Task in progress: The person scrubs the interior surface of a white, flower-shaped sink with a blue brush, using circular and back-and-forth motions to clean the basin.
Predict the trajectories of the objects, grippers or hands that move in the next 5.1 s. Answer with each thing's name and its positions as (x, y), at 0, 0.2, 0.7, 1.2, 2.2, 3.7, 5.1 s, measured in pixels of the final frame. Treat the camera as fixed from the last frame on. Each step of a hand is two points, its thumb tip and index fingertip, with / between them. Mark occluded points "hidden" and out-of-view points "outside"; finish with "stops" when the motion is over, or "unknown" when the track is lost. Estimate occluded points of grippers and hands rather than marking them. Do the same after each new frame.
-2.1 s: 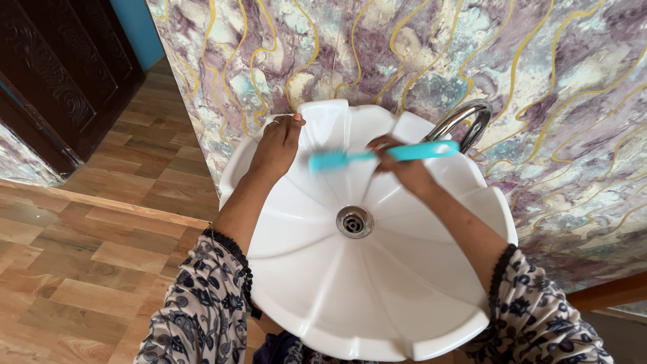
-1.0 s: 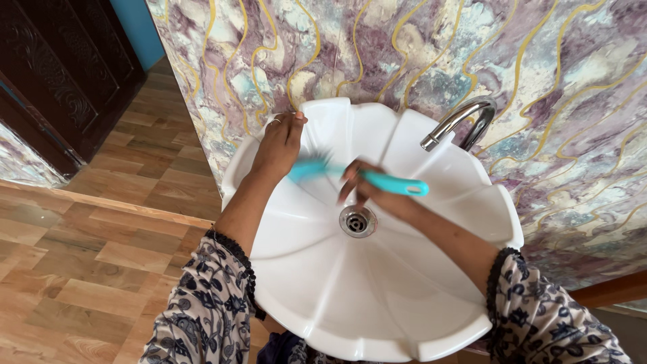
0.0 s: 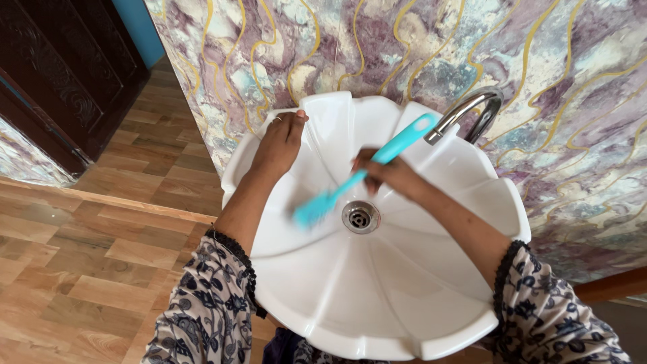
turquoise scrub brush: (366, 170) (408, 140) (381, 157) (380, 153) (359, 179) (340, 275) (333, 245)
left hand: (300, 112)/(304, 120) (299, 113)/(304, 122) (302, 114)/(304, 122) (329, 149)/(320, 124) (329, 167)/(339, 138) (315, 156)/(323, 142) (323, 135)/(319, 144)
right hand: (362, 161)/(360, 169) (402, 128)/(396, 134) (376, 152)/(369, 154) (375, 147)/(371, 147) (349, 216)/(365, 190) (338, 311)/(355, 307) (317, 302)/(322, 297)

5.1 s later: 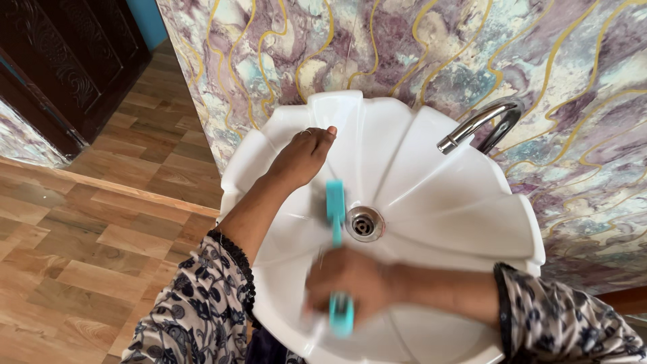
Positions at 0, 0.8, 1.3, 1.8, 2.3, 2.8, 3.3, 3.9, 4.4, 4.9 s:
turquoise scrub brush: (339, 253) (341, 255) (343, 261) (349, 231) (363, 193) (374, 186) (384, 206) (356, 237) (370, 208) (392, 194)
left hand: (331, 134)/(326, 143) (331, 136)/(325, 144) (342, 160)/(334, 151) (347, 161)/(334, 156) (337, 172)/(331, 152) (335, 173)/(331, 152) (336, 171)/(332, 151) stops
right hand: (319, 314)/(324, 309) (331, 318)/(327, 311) (325, 313)/(332, 306) (330, 284)/(328, 278) (333, 233)/(342, 233) (334, 245)/(331, 238) (343, 232)/(329, 224) (330, 266)/(312, 260) (332, 244)/(318, 235) (343, 220)/(331, 213)

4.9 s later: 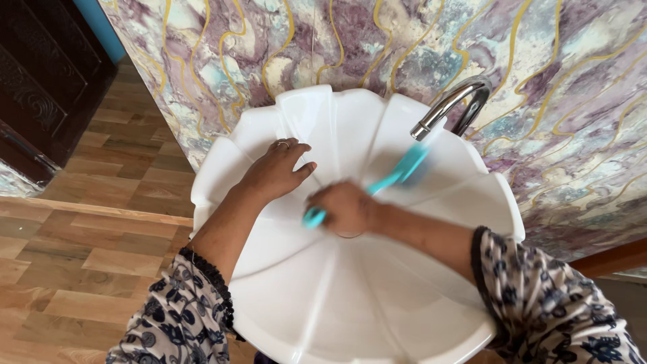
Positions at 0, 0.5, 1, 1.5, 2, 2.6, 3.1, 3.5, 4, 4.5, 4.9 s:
turquoise scrub brush: (371, 190) (393, 183) (400, 175) (356, 171) (340, 176) (365, 226) (348, 271) (376, 264) (378, 223) (447, 306) (431, 340)
left hand: (313, 168)/(307, 148) (313, 167)/(306, 148) (312, 166)/(305, 147) (308, 149)/(304, 151) (307, 142)/(301, 143) (304, 142)/(300, 142) (306, 138)/(302, 139) (308, 136)/(303, 138) (303, 131)/(299, 137) (300, 126)/(295, 124) (303, 125)/(296, 121)
right hand: (325, 221)/(312, 215) (331, 199)/(335, 194) (333, 203)/(325, 194) (331, 223)/(330, 218) (320, 223)/(326, 216) (397, 169)/(399, 191) (364, 292)/(382, 295) (392, 273)/(401, 272) (393, 164)/(403, 188) (513, 277)/(487, 287) (376, 332)/(408, 322)

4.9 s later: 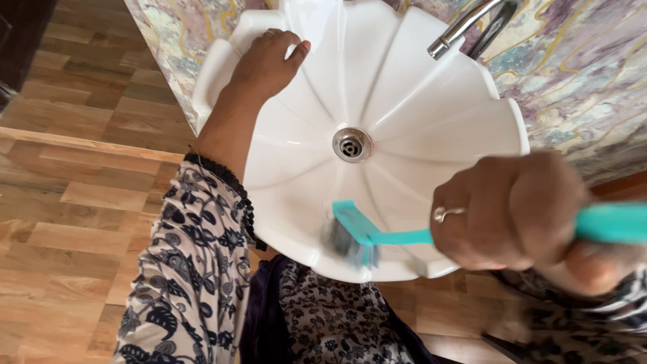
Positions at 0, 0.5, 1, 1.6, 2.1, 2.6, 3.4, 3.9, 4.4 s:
turquoise scrub brush: (455, 234) (393, 173) (500, 217) (425, 169) (437, 135) (309, 138) (308, 105) (333, 114) (359, 99)
left hand: (304, 44)/(295, 43) (303, 48)/(294, 43) (302, 51)/(294, 47) (301, 51)/(291, 46) (293, 51)/(284, 45) (273, 36)/(274, 26) (260, 24)/(262, 18) (266, 29)/(267, 21) (267, 29)/(268, 21)
right hand: (405, 226)/(427, 225) (425, 189)/(441, 197) (469, 217)/(468, 215) (422, 189)/(434, 184) (434, 115)/(442, 132) (297, 171)/(291, 161) (328, 152)/(305, 149) (342, 125)/(326, 124) (364, 117)/(360, 80)

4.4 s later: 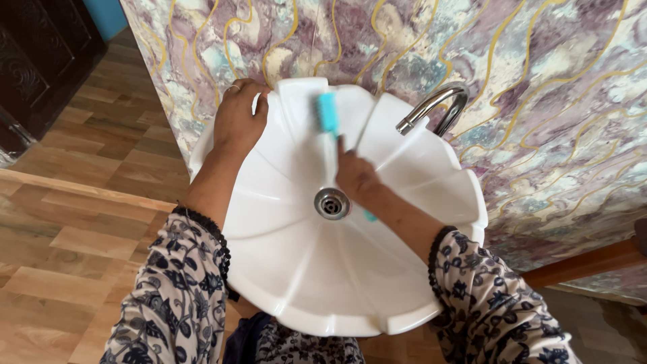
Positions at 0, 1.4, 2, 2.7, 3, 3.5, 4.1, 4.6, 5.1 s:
turquoise scrub brush: (343, 157) (303, 184) (362, 153) (314, 179) (349, 161) (325, 179) (382, 139) (356, 160) (326, 185)
left hand: (262, 98)/(264, 93) (269, 105)/(271, 98) (265, 100)/(268, 95) (275, 94)/(274, 98) (276, 94)/(279, 98) (281, 96)/(277, 101) (280, 98)/(276, 101) (285, 107)/(278, 107) (301, 117)/(295, 116)
right hand: (347, 172)/(345, 140) (312, 193)/(310, 185) (361, 170)/(366, 155) (322, 186)/(325, 177) (343, 171)/(351, 162) (330, 190)/(330, 185) (372, 144)/(378, 143) (356, 164)/(360, 165) (338, 184)/(349, 190)

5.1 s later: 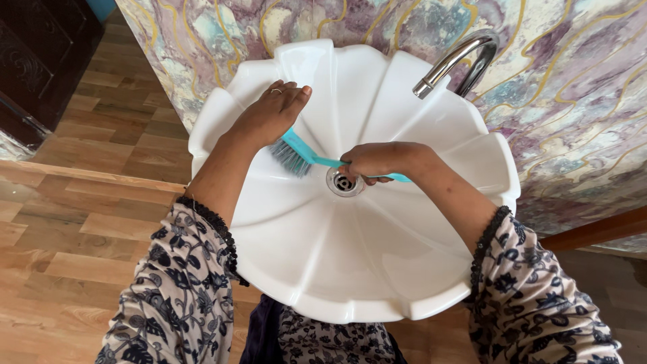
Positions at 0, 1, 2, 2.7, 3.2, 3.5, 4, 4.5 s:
turquoise scrub brush: (340, 165) (387, 122) (338, 171) (332, 203) (340, 183) (337, 210) (365, 167) (341, 198)
left hand: (307, 92)/(301, 91) (315, 100)/(306, 91) (305, 88)/(294, 92) (303, 86)/(296, 97) (303, 84)/(296, 100) (303, 82)/(295, 98) (304, 83)/(298, 98) (295, 79)/(289, 95)
right hand: (352, 163)/(364, 168) (377, 131)/(382, 133) (339, 180)/(345, 183) (329, 211)/(343, 215) (346, 197)/(354, 196) (344, 222)/(360, 222) (370, 181)/(375, 182) (341, 209)/(361, 212)

